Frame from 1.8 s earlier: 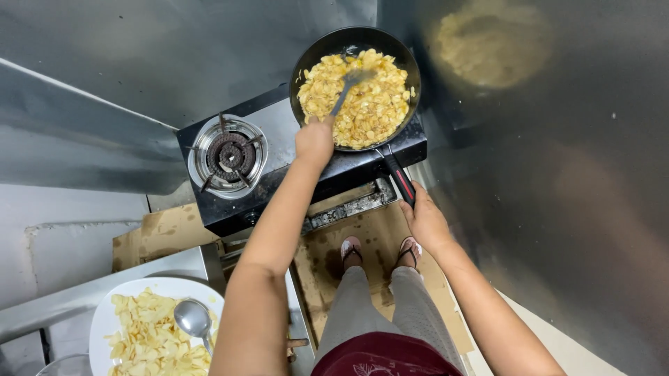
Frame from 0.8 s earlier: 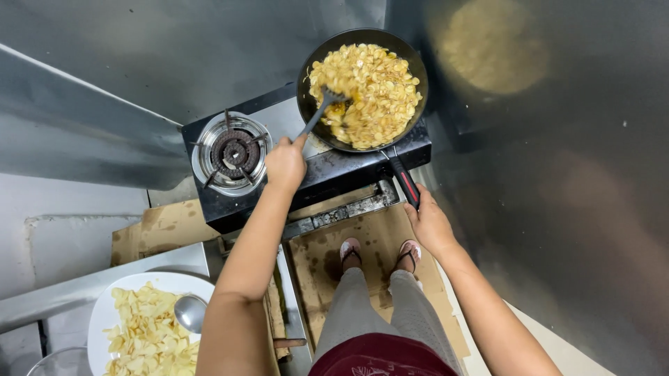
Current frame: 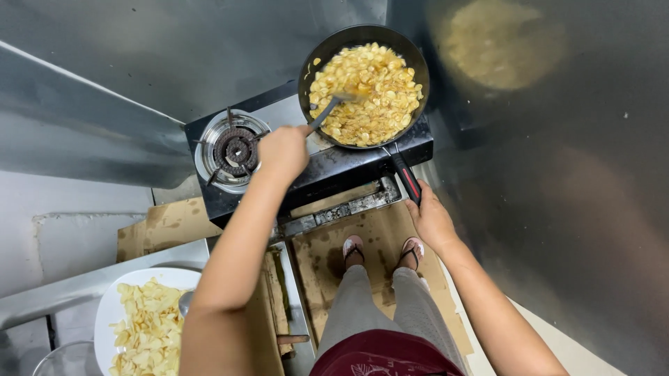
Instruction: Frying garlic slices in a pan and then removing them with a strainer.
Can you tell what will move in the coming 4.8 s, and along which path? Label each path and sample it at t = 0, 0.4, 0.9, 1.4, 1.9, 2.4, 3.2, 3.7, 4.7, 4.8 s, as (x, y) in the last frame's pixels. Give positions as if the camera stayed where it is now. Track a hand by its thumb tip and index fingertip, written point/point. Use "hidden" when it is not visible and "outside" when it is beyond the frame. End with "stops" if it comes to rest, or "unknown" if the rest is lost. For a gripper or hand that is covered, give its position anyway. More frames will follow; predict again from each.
gray slotted spatula: (328, 109) (340, 150) (343, 92) (345, 99) (307, 142) (340, 113) (348, 120) (332, 76) (300, 94) (295, 90)
left hand: (299, 145)/(311, 138) (314, 189)/(324, 177) (332, 133)/(335, 124) (330, 141)/(336, 131) (276, 173)/(289, 169) (323, 150)/(328, 138) (323, 164)/(332, 151) (327, 117)/(329, 107) (294, 131)/(296, 121) (291, 127)/(292, 117)

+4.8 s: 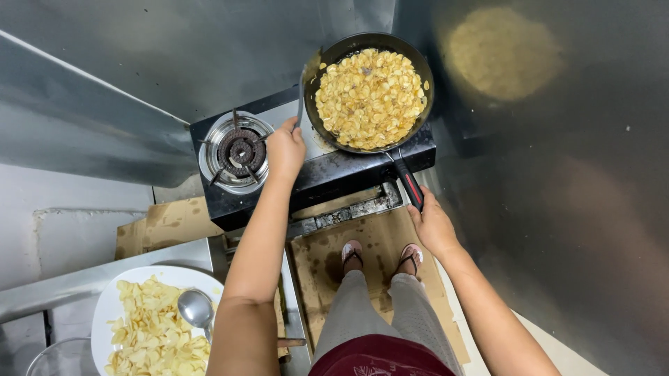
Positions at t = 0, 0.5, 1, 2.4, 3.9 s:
gray slotted spatula: (302, 94) (332, 98) (307, 106) (383, 125) (352, 126)
left hand: (297, 130)/(298, 120) (320, 129)/(322, 123) (299, 138)/(302, 132) (359, 166)/(365, 155) (330, 155)/(334, 149)

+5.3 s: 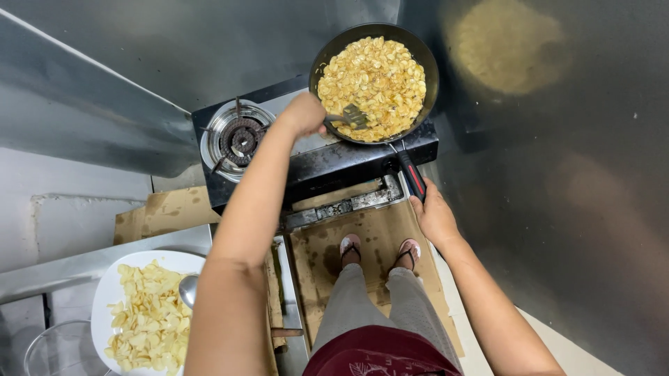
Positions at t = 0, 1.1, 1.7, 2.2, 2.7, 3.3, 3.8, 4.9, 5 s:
gray slotted spatula: (339, 119) (335, 106) (335, 86) (350, 116) (365, 98) (367, 118) (375, 106) (386, 101) (387, 111)
left hand: (317, 125)/(311, 128) (321, 126)/(325, 123) (327, 127)/(327, 114) (331, 138)/(337, 135) (342, 145)/(346, 134) (342, 152)/(346, 145) (359, 130)/(363, 127) (368, 132)/(371, 129) (367, 136)/(370, 133)

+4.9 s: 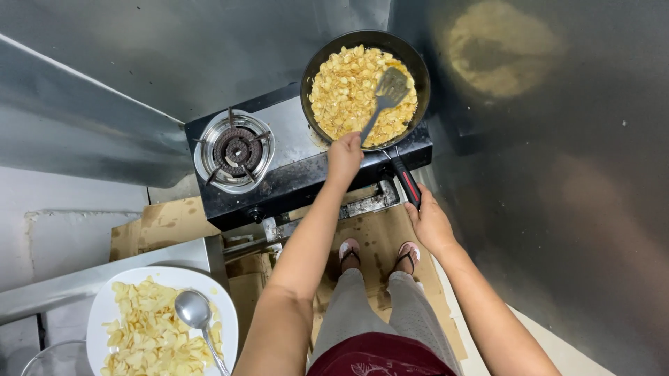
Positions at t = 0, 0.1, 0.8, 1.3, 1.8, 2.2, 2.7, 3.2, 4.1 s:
gray slotted spatula: (377, 110) (379, 119) (327, 111) (356, 113) (337, 110) (320, 121) (354, 112) (371, 117) (376, 111)
left hand: (360, 141)/(364, 137) (360, 144)/(363, 141) (315, 137)/(318, 132) (341, 138)/(343, 135) (331, 145)/(331, 144) (312, 147)/(315, 146) (337, 148)/(336, 142) (351, 155)/(352, 147) (359, 139)/(359, 134)

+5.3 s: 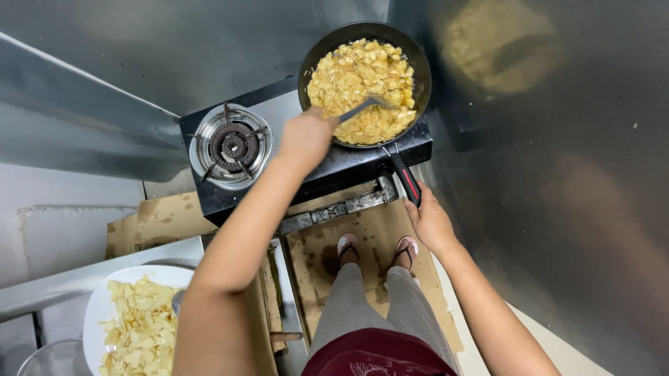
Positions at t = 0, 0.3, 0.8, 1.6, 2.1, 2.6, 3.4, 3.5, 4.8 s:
gray slotted spatula: (358, 109) (312, 139) (340, 99) (339, 114) (346, 151) (346, 91) (315, 118) (304, 141) (342, 108)
left hand: (327, 127)/(332, 129) (282, 163)/(291, 164) (320, 138)/(324, 125) (312, 150)/(320, 141) (322, 191)/(330, 176) (337, 132)/(337, 121) (286, 151)/(298, 145) (276, 169)/(288, 164) (321, 147)/(329, 133)

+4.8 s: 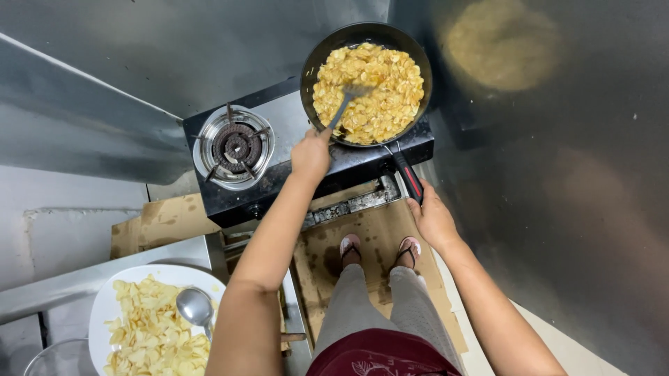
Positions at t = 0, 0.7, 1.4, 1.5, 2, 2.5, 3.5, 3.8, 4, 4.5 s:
gray slotted spatula: (343, 107) (337, 143) (360, 99) (363, 110) (316, 133) (322, 95) (356, 113) (358, 114) (356, 111) (345, 113)
left hand: (323, 145)/(331, 132) (314, 181)/(323, 165) (343, 139)/(349, 126) (338, 148)/(347, 135) (289, 167)/(302, 160) (297, 132)/(307, 121) (325, 146)/(331, 139) (326, 155)/(331, 145) (328, 158)/(332, 147) (320, 157)/(324, 147)

